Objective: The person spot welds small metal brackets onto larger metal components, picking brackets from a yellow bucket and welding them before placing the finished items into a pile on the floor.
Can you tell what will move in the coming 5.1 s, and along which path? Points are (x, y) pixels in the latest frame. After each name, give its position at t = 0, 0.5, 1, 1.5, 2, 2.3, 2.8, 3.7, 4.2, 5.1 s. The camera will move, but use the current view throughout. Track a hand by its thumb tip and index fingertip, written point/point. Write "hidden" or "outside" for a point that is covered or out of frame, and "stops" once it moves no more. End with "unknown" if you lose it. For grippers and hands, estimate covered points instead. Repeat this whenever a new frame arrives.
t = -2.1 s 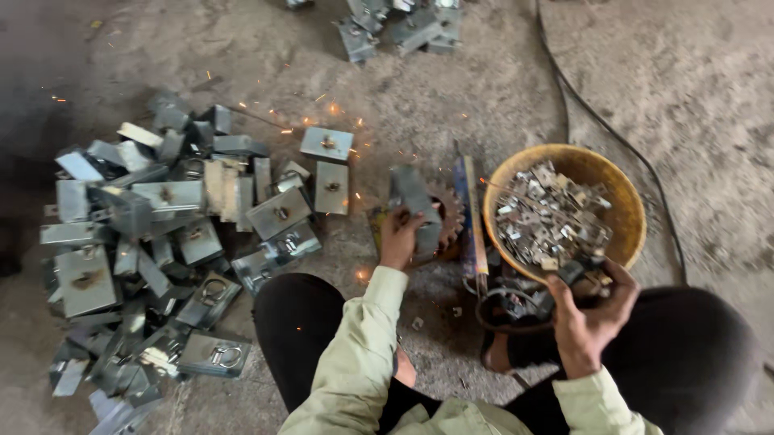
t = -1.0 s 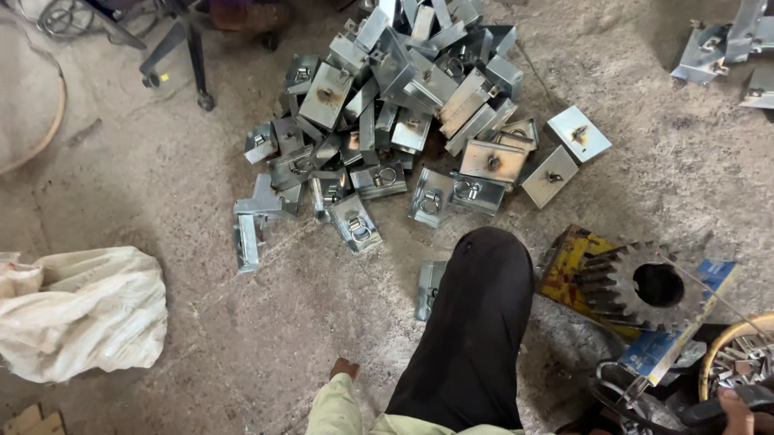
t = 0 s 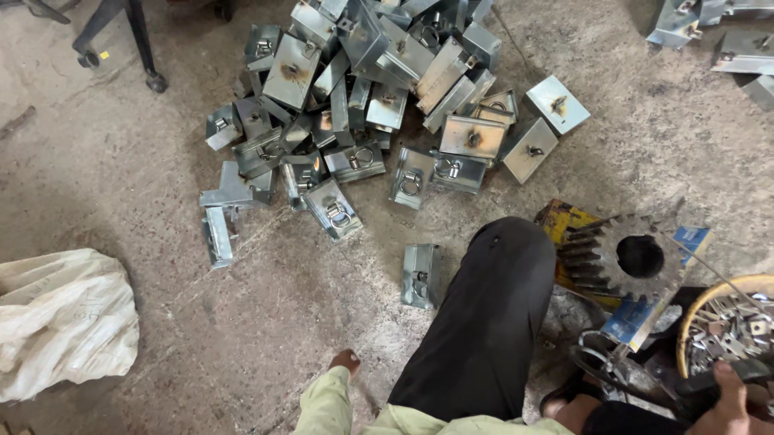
black welding electrode holder: (723, 377) (747, 394) (751, 411) outside outside outside (772, 427) hidden hidden outside
galvanized metal box with ring: hidden (460, 229) (460, 229) (460, 229) (471, 252) (492, 251) (471, 233) stops
galvanized metal box with ring: (333, 209) (333, 209) (333, 209) (333, 209) (333, 209) (333, 209) (334, 206) (392, 274) (366, 307) hidden
galvanized metal box with ring: (302, 179) (302, 179) (302, 179) (302, 179) (302, 179) (302, 179) (302, 179) (302, 179) (288, 168) (489, 172)
left hand: (362, 354)/(358, 348) (358, 297)/(352, 287) (361, 290)/(354, 282) (462, 311)/(463, 298) (466, 294)/(466, 294) (472, 250)/(472, 247) (356, 208)/(334, 202) (385, 305)/(385, 302) (298, 176)/(289, 175) (471, 186)/(484, 157)
right hand: (714, 377)/(722, 369) (745, 392)/(737, 384) (772, 410)/(769, 399) outside outside outside (648, 383)/(649, 382) (589, 364)/(585, 365) (638, 377)/(630, 378) outside

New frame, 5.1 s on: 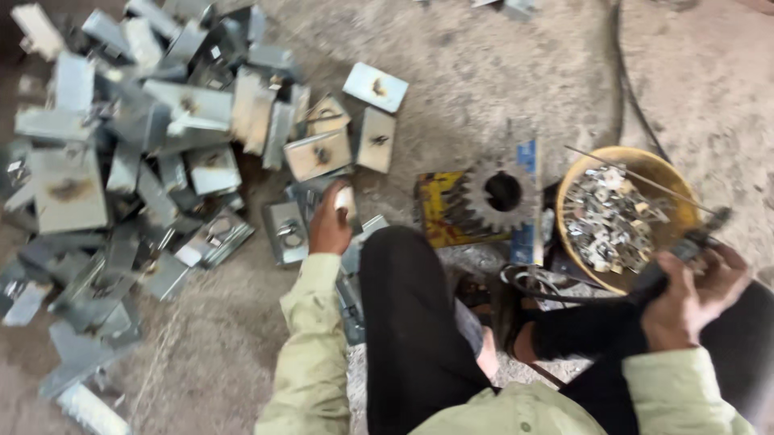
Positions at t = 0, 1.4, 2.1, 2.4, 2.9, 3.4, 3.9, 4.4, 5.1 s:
black welding electrode holder: (680, 256) (773, 271) outside outside outside outside (720, 259) outside (723, 277)
galvanized metal box with ring: (342, 203) (587, 194) (577, 189) (577, 189) (577, 189) (577, 189) (577, 189) (577, 189) (571, 194)
small metal bracket with hole: hidden hidden hidden hidden hidden hidden hidden (598, 234) (560, 244)
left hand: (342, 212)/(337, 182) (566, 234)/(572, 201) (570, 242)/(567, 241) (593, 229)/(581, 226) (590, 254)/(588, 245) (586, 235)/(581, 234) (517, 213)/(516, 210) (603, 244)/(603, 239) (568, 251)/(558, 242)
right hand: (663, 259)/(711, 251) (761, 273)/outside outside outside outside outside (716, 260)/(748, 257) outside (715, 277)/(758, 274)

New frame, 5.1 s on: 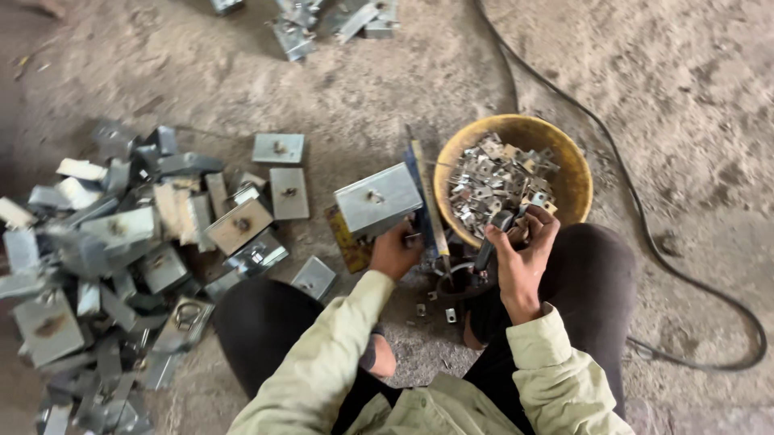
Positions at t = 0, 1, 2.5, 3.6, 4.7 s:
black welding electrode holder: (499, 225) (444, 245) (417, 284) (417, 278) (485, 258)
small metal bracket with hole: (411, 238) (347, 231) (356, 233) (352, 237) (368, 237)
left hand: (418, 242)/(411, 237) (352, 234)/(352, 233) (351, 234)/(351, 237) (358, 233)/(360, 236) (341, 219)/(333, 218)
right hand: (490, 229)/(529, 210) (438, 248)/(463, 222) (404, 299)/(427, 263) (401, 295)/(425, 257) (499, 237)/(489, 236)

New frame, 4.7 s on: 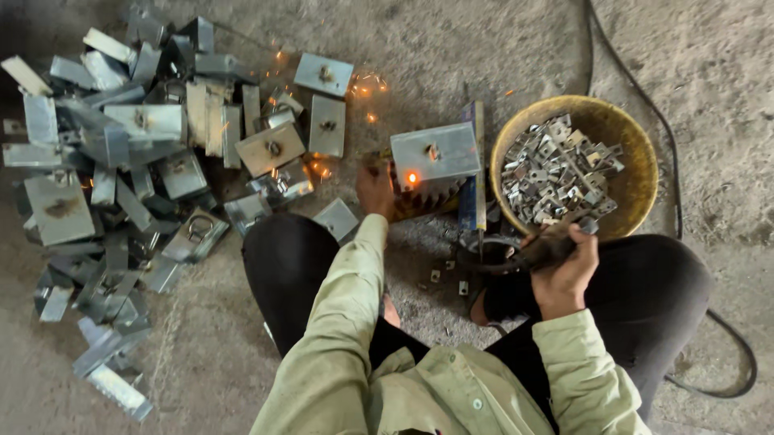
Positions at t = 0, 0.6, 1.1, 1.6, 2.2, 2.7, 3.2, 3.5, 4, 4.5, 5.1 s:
black welding electrode holder: (554, 244) (549, 238) (507, 244) (490, 245) (487, 244) (478, 240) (479, 238) (476, 237) (523, 224) (604, 234) (656, 233)
galvanized metal box with ring: (434, 153) (423, 162) (390, 153) (384, 141) (394, 140) (394, 141) (397, 140) (393, 140) (389, 142) (434, 165) (438, 163)
small metal bracket with hole: (411, 190) (440, 197) (425, 158) (431, 146) (438, 152) hidden hidden hidden hidden (471, 138) (472, 138)
left hand: (389, 164)/(379, 160) (391, 178)/(404, 180) (398, 188)/(396, 179) (385, 178)/(383, 170) (394, 181)/(390, 175) (395, 178)/(396, 177) (396, 183)/(389, 170) (397, 180)/(394, 176) (393, 178)/(392, 173) (450, 194)/(453, 205) (527, 193)/(534, 179)
right hand: (578, 226)/(565, 223) (568, 221)/(555, 222) (478, 259)/(539, 222) (470, 259)/(505, 221) (467, 261)/(497, 220) (465, 258)/(491, 219) (466, 258)/(491, 217) (466, 256)/(492, 215) (494, 240)/(550, 209) (577, 242)/(648, 225) (633, 236)/(704, 227)

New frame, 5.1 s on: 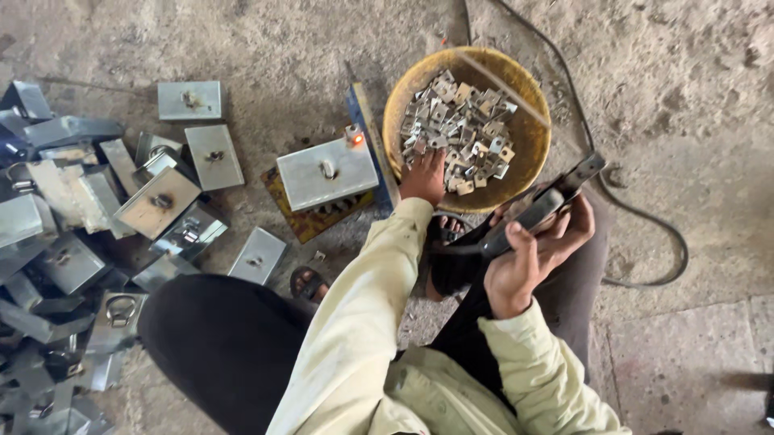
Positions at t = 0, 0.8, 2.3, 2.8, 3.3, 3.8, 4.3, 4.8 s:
black welding electrode holder: (538, 213) (469, 223) (384, 295) (386, 290) (384, 288) (400, 272) (394, 273) (441, 253)
small metal bracket with hole: (422, 147) hidden (308, 214) (308, 214) (313, 208) stops
left hand: (437, 171)/(440, 155) (359, 227)/(353, 214) (305, 215)/(307, 217) (306, 217)/(310, 218) (315, 210)/(316, 210) (315, 207)/(316, 208) (317, 203)/(310, 201) (299, 204)/(296, 199)
right hand: (516, 225)/(582, 193) (440, 246)/(502, 198) (372, 312)/(390, 264) (374, 311)/(391, 259) (371, 309)/(389, 260) (384, 289)/(399, 262) (378, 293)/(392, 264) (430, 256)/(446, 231)

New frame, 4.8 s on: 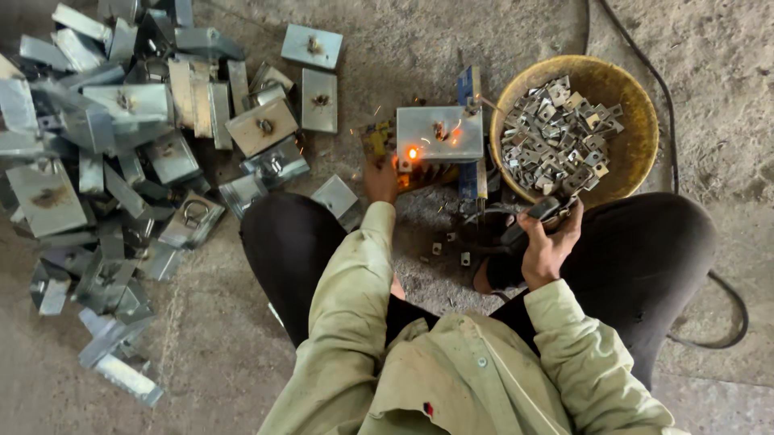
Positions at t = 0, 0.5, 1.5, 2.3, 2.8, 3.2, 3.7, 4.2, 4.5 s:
black welding electrode holder: (541, 214) (559, 207) (496, 214) (476, 219) (487, 214) (502, 202) (551, 187) (555, 197) (546, 212)
galvanized metal box with ring: (439, 133) (428, 143) (393, 120) (395, 120) (402, 118) (402, 119) (395, 109) outside hidden
small metal bracket with hole: (472, 106) (437, 100) (354, 97) (354, 102) hidden hidden hidden hidden hidden
small metal bracket with hole: (405, 166) (421, 189) (436, 131) hidden hidden hidden (434, 137) hidden hidden
left hand: (393, 156)/(389, 152) (375, 128)/(382, 129) (385, 155)/(382, 145) (389, 158)/(388, 148) (390, 158)/(389, 154) (388, 153)/(392, 155) (405, 146)/(394, 131) outside (255, 138)/(224, 115)
right hand: (530, 214)/(552, 195) (545, 209)/(569, 189) (473, 233)/(514, 187) (461, 237)/(484, 190) (470, 230)/(501, 184) (480, 219)/(519, 179) (527, 195)/(574, 179) (536, 199)/(580, 183) (535, 208)/(572, 191)

